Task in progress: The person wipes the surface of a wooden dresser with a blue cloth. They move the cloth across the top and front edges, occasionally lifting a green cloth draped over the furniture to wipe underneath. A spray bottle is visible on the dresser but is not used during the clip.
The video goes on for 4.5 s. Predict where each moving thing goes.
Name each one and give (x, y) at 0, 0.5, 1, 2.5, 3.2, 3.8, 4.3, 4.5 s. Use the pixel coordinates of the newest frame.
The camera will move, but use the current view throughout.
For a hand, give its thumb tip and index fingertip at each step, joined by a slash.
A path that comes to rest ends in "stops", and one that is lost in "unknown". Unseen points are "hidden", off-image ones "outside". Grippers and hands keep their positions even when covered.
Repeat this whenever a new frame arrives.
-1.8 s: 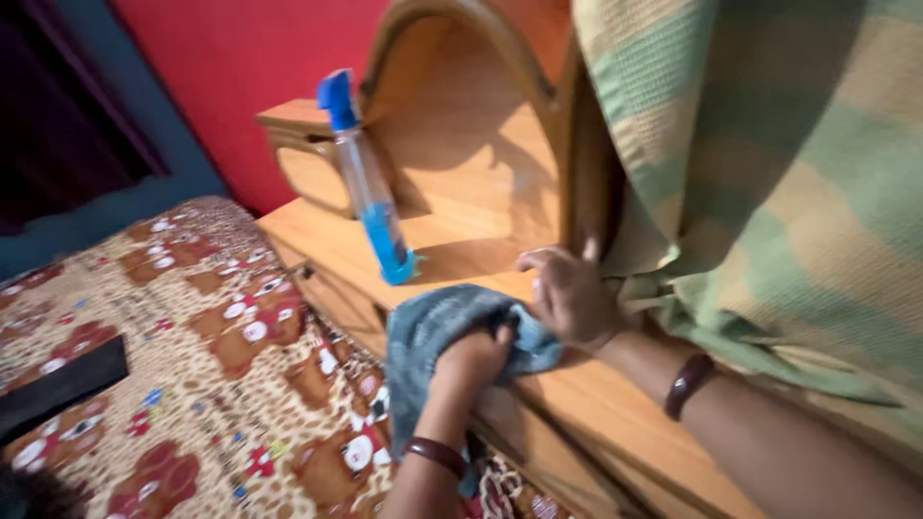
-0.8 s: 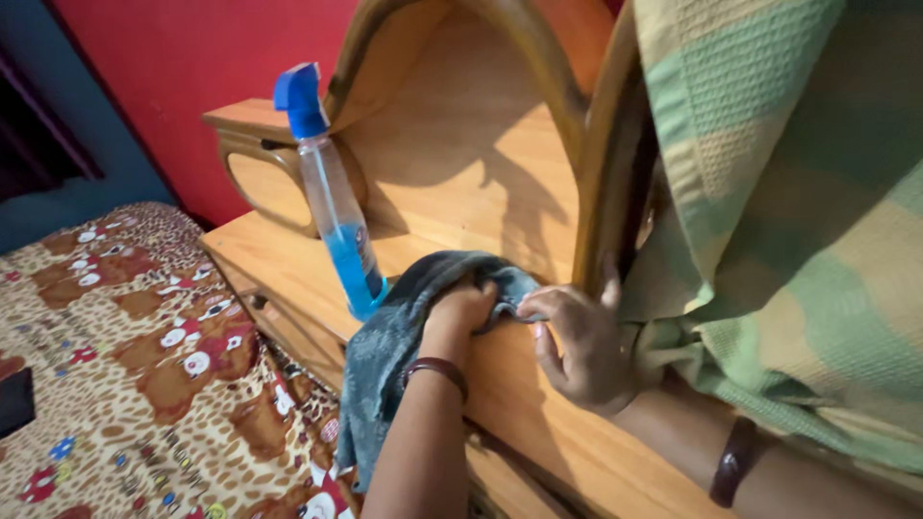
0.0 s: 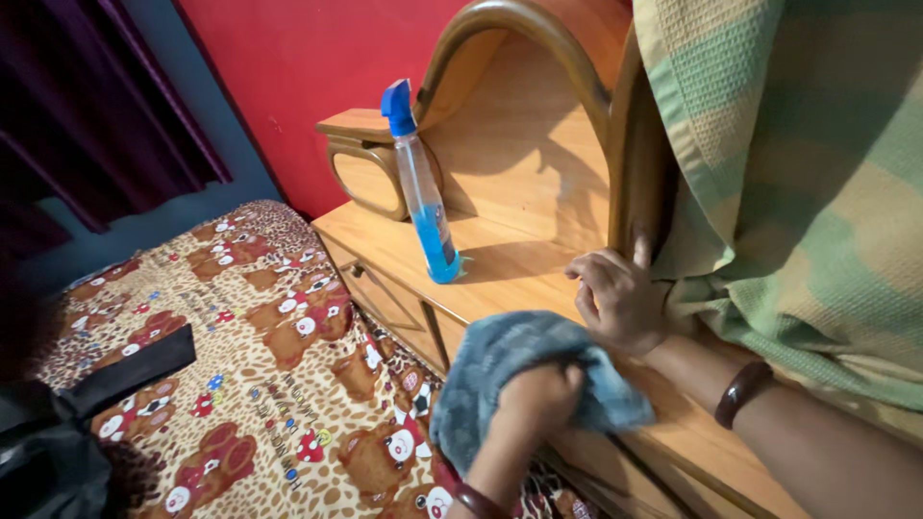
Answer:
blue patterned cloth: (512, 363) (480, 319) (477, 317) (475, 313) (478, 306) (505, 368) (470, 294) (484, 298)
left hand: (577, 362)/(567, 350) (561, 289)/(551, 280) (535, 307)/(525, 301) (565, 285)/(563, 265) (545, 258)/(537, 242) (578, 328)/(575, 295) (530, 252)/(522, 237) (550, 266)/(546, 237)
right hand: (585, 282)/(576, 276) (580, 280)/(570, 272) (567, 314)/(559, 311) (586, 277)/(574, 262) (578, 273)/(573, 257) (570, 284)/(568, 265) (568, 277)/(568, 257) (567, 273)/(568, 256)

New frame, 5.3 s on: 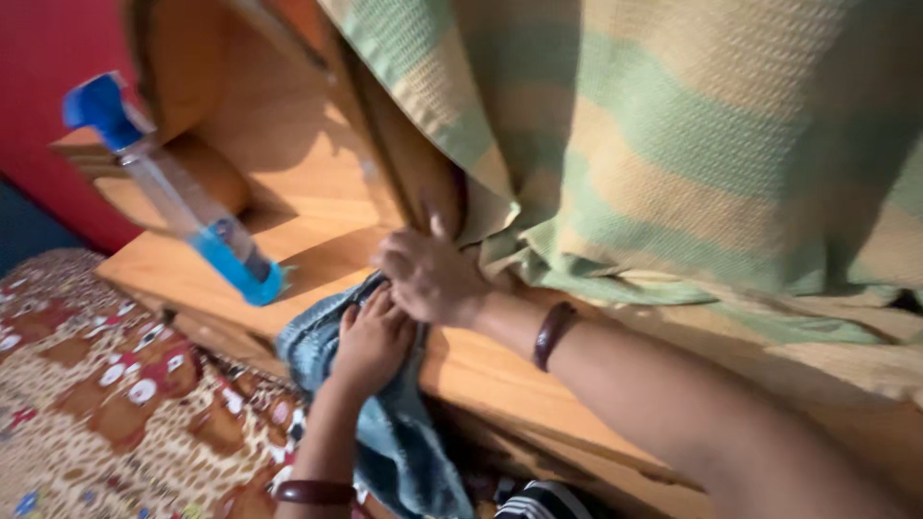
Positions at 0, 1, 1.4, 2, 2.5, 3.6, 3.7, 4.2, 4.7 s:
blue patterned cloth: (368, 396) (357, 365) (368, 406) (352, 399) (332, 382) (404, 449) (403, 440) (407, 449) (402, 454)
left hand: (409, 323)/(406, 300) (357, 273)/(342, 255) (365, 320)/(338, 300) (308, 298)/(259, 308) (281, 282)/(236, 292) (434, 358)/(385, 343) (422, 358)/(378, 340) (427, 374)/(381, 360) (418, 390)/(386, 376)
right hand: (396, 284)/(379, 266) (399, 273)/(388, 264) (393, 280)/(383, 270) (396, 278)/(386, 270) (392, 278)/(384, 268) (391, 278)/(381, 267) (391, 279)/(380, 269) (382, 291)/(371, 282) (352, 379)/(331, 376)

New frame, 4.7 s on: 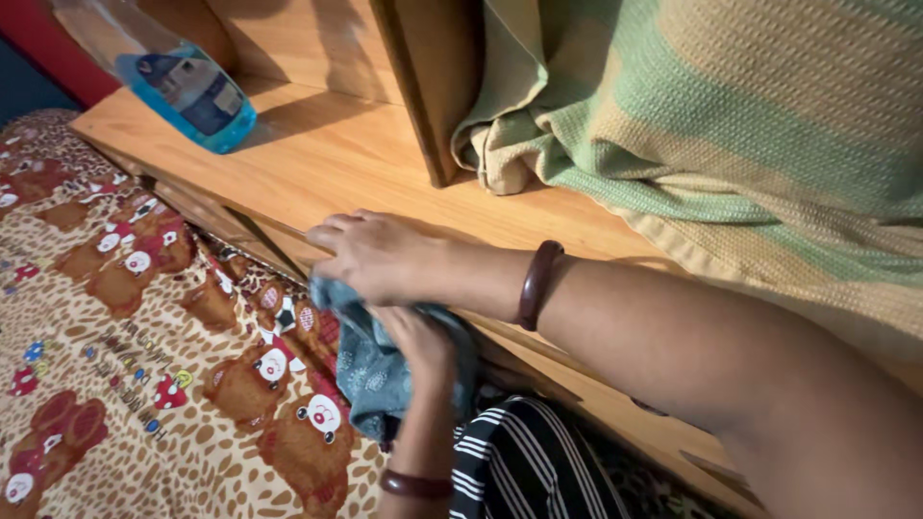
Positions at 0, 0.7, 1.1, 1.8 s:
blue patterned cloth: (387, 358) (391, 359) (411, 367) (392, 358)
left hand: (409, 297)/(375, 278) (417, 307)/(399, 284) (473, 343)/(463, 314) (428, 312)/(410, 291)
right hand: (333, 275)/(311, 269) (336, 256)/(320, 256) stops

